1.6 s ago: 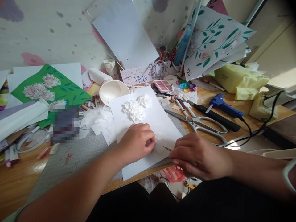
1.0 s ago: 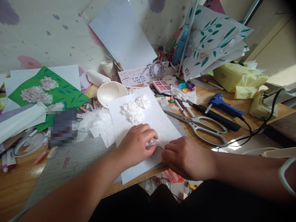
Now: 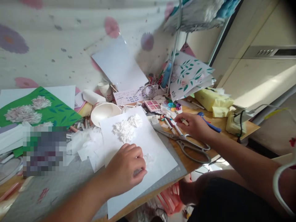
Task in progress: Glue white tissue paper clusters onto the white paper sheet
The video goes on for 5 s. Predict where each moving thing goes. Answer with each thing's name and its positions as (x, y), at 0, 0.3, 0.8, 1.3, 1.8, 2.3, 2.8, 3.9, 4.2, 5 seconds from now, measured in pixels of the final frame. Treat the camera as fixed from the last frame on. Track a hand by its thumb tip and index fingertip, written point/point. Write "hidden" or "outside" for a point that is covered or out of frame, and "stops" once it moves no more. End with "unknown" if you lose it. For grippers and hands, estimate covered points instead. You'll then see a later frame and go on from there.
flat wooden craft stick: hidden hidden (150, 115) (154, 126) (174, 144) (167, 156) (165, 159) (167, 155) (167, 158) (165, 158)
left hand: (143, 166)/(142, 172) (137, 153)/(140, 158) (118, 133)/(119, 134) (135, 142)/(134, 132) (148, 160)/(147, 162) (147, 161)/(147, 165) (149, 165)/(150, 167) (147, 170)/(153, 169) (148, 173)/(151, 178) (138, 159)/(141, 165)
right hand: (177, 123)/(176, 122) (169, 125)/(165, 124) (156, 120)/(155, 117) (151, 133)/(153, 127) (170, 153)/(163, 143) (164, 160)/(164, 158) (165, 162)/(164, 163) (169, 156)/(169, 158) (168, 161)/(166, 164) (168, 159)/(166, 162)

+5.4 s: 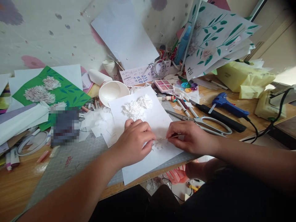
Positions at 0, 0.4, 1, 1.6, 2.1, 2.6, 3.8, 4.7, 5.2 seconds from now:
flat wooden craft stick: (168, 138) (166, 132) (156, 115) (167, 105) (178, 95) hidden (183, 121) (160, 140) (171, 130)
white tissue paper piece: hidden hidden hidden hidden hidden (92, 119) (158, 141) stops
left hand: (149, 139)/(154, 143) (146, 134)/(151, 136) (162, 142)/(157, 133) (152, 131)/(153, 131) (137, 116)/(136, 114) (86, 123)/(89, 122) (157, 138)/(157, 138) (153, 139)/(156, 141) (151, 140)/(154, 144)
right hand: (172, 140)/(170, 141) (169, 132)/(169, 133) (164, 119)/(157, 121) (161, 132)/(158, 135) (180, 93)/(182, 95) unknown

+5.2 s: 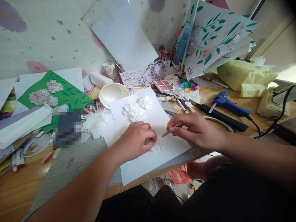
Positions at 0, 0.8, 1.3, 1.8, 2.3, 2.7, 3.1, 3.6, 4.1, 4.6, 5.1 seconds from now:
flat wooden craft stick: (170, 131) (167, 136) (161, 140) (164, 141) (167, 138) (177, 131) (162, 141) (171, 129) (169, 139) (171, 133) (173, 133)
white tissue paper piece: hidden hidden (94, 120) (100, 117) (157, 138) (159, 143) (158, 143) (158, 145) (156, 141) hidden hidden
left hand: (151, 141)/(154, 145) (151, 145)/(155, 148) (94, 123)/(94, 122) (105, 117)/(103, 120) (156, 136)/(153, 142) (156, 140)/(155, 143) (157, 142)/(156, 142) (153, 145)/(158, 148) (142, 136)/(147, 138) (102, 129)/(105, 124) (102, 125)/(105, 124)
right hand: (171, 130)/(169, 132) (166, 136)/(165, 138) (162, 140)/(160, 144) (164, 140)/(161, 144) (169, 140)/(164, 142) (176, 130)/(174, 133) (165, 141)/(162, 143) (170, 127)/(170, 130) (170, 140)/(167, 144) (172, 134)/(169, 135) (174, 134)/(171, 135)

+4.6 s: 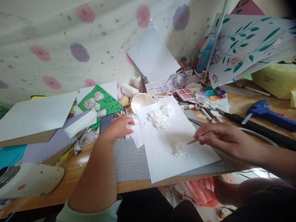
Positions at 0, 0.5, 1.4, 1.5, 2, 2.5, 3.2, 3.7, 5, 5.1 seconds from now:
flat wooden craft stick: (198, 139) (200, 139) (197, 135) (197, 135) (195, 139) (199, 141) (199, 140) (197, 146) (198, 139) (196, 141)
white tissue paper piece: (133, 127) (135, 125) (155, 131) (155, 130) (162, 134) (181, 145) (182, 149) (183, 147) (182, 149) (182, 149)
left hand: (132, 130)/(134, 126) (133, 127)/(134, 126) (155, 131)/(156, 131) (155, 129)/(157, 127) (161, 129)/(159, 130) (179, 142)/(178, 143) (177, 148)/(180, 151) (184, 145)/(183, 144) (182, 143)/(183, 145) (182, 143)/(183, 145)
right hand: (200, 140)/(195, 141) (201, 140)/(197, 141) (199, 136)/(195, 137) (199, 135)/(195, 136) (197, 140)/(192, 141) (201, 142)/(196, 143) (201, 142)/(196, 143) (201, 147)/(195, 148) (201, 138)/(196, 140) (199, 140)/(193, 142)

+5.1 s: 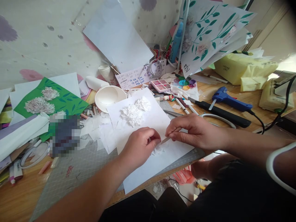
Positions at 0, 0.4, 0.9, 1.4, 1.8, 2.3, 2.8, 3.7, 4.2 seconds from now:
flat wooden craft stick: (169, 137) (171, 130) (174, 122) (174, 133) (174, 133) (174, 137) (170, 147) (174, 142) (174, 139)
left hand: (157, 139)/(159, 142) (151, 138)/(153, 141) (156, 151)/(160, 142) (158, 150)/(162, 153) (152, 148)/(158, 154) (152, 149)/(157, 154) (159, 153)/(161, 153) (160, 156)/(159, 151) (155, 147)/(156, 154)
right hand: (171, 136)/(167, 138) (162, 139)/(161, 144) (173, 116)/(176, 120) (172, 129)/(174, 132) (173, 130)/(174, 133) (174, 137)/(173, 140) (175, 146)/(171, 149) (176, 142)/(172, 144) (174, 139)/(172, 142)

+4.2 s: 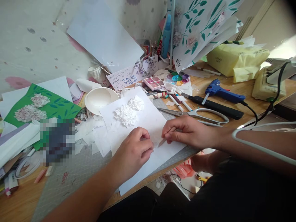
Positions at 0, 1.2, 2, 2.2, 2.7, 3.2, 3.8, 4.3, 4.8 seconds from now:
flat wooden craft stick: (166, 138) (166, 118) (169, 121) (169, 126) (173, 139) (161, 148) (160, 151) (160, 151) (160, 153)
white tissue paper piece: hidden (123, 141) (132, 139) (146, 145) (156, 153) (157, 146) (154, 146) hidden hidden
left hand: (149, 147)/(150, 154) (124, 137)/(125, 133) (132, 138)/(126, 136) (142, 146)/(139, 139) (151, 151)/(150, 149) (149, 146)/(153, 146) (147, 149)/(151, 154) (132, 147)/(133, 142) (131, 141)/(131, 144)
right hand: (166, 137)/(164, 141) (169, 112)/(170, 115) (168, 118)/(169, 122) (168, 123)/(169, 126) (175, 135)/(172, 137) (174, 153)/(165, 153) (173, 170)/(167, 160) (176, 163)/(170, 160) (174, 168)/(171, 165)

